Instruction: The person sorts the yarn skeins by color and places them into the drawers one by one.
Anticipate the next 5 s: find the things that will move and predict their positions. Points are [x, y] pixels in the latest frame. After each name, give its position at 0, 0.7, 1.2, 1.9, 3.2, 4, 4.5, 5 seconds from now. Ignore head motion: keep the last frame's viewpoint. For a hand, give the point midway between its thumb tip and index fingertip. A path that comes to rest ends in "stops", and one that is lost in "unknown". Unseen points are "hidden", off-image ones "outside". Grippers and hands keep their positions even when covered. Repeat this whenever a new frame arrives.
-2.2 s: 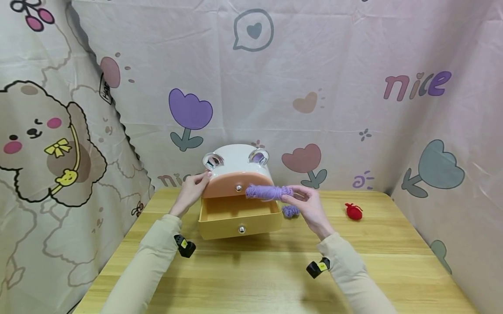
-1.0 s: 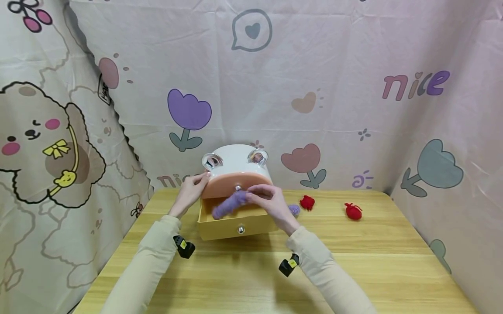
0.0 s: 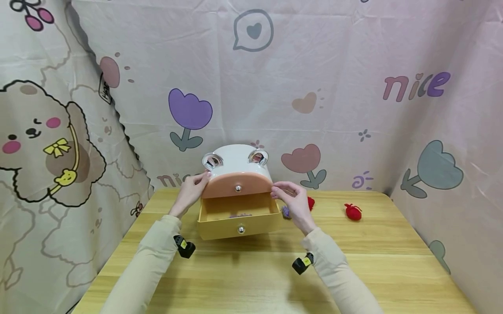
right hand: [268, 188] [289, 194] [293, 203] [292, 208] [289, 212] [289, 215] [292, 214] [293, 208]

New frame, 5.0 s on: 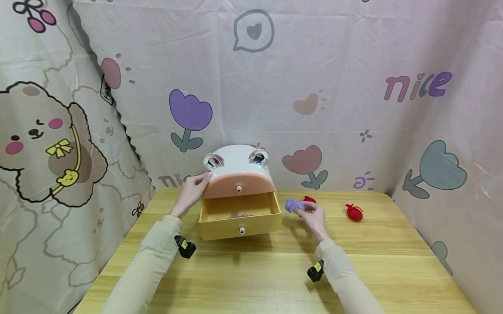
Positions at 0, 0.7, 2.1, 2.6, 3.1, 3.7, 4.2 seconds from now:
small purple yarn skein: [295, 206] [295, 192] [267, 194] [265, 207] stops
right hand: [293, 208] [293, 195] [265, 195] [267, 194] [275, 198] [271, 216] [253, 231]

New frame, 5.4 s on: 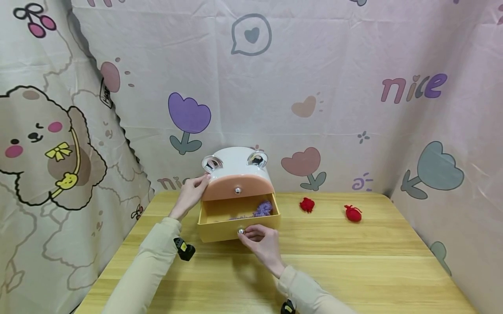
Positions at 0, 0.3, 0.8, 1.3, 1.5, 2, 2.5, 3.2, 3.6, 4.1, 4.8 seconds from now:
yellow drawer: [239, 222] [239, 222] [239, 221] [239, 218] [239, 216] [239, 212] [238, 210] stops
right hand: [235, 237] [235, 237] [235, 235] [234, 229] [234, 226] [234, 221] [234, 216] [233, 212] [233, 211] [236, 223] [235, 228]

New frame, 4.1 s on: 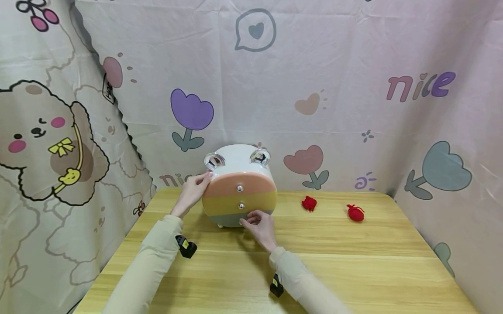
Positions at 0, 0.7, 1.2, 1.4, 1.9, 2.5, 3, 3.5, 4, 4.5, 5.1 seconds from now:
gray-green drawer: [239, 221] [239, 221] [239, 221] [239, 221] [240, 220] [240, 221] [241, 224] [241, 229] [242, 233] [243, 237] [243, 237]
right hand: [238, 221] [237, 226] [236, 226] [236, 226] [236, 227] [236, 228] [237, 233] [237, 240] [238, 247] [239, 252] [239, 253]

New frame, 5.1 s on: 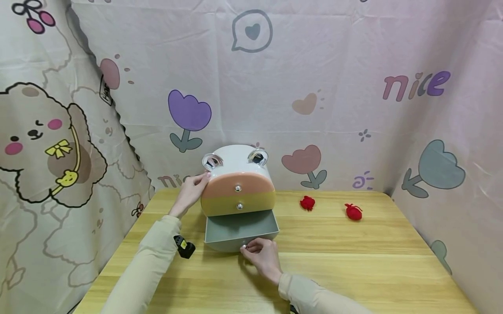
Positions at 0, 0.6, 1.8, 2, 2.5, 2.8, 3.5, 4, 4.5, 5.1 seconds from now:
squarish red yarn skein: [307, 203] [307, 203] [307, 203] [307, 203] [307, 202] [307, 202] [306, 204] [303, 205] [294, 205] [271, 209]
right hand: [238, 253] [262, 240] [308, 205] [306, 203] [305, 203] [305, 204] [304, 206] [300, 207] [291, 208] [267, 211]

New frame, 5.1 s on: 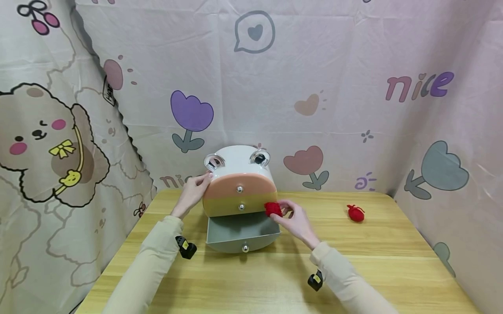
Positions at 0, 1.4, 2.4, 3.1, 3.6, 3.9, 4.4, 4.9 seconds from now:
squarish red yarn skein: [273, 209] [236, 221] stops
right hand: [269, 212] [233, 219] [301, 203] [360, 210] [361, 213] [361, 215] [359, 214] [356, 213]

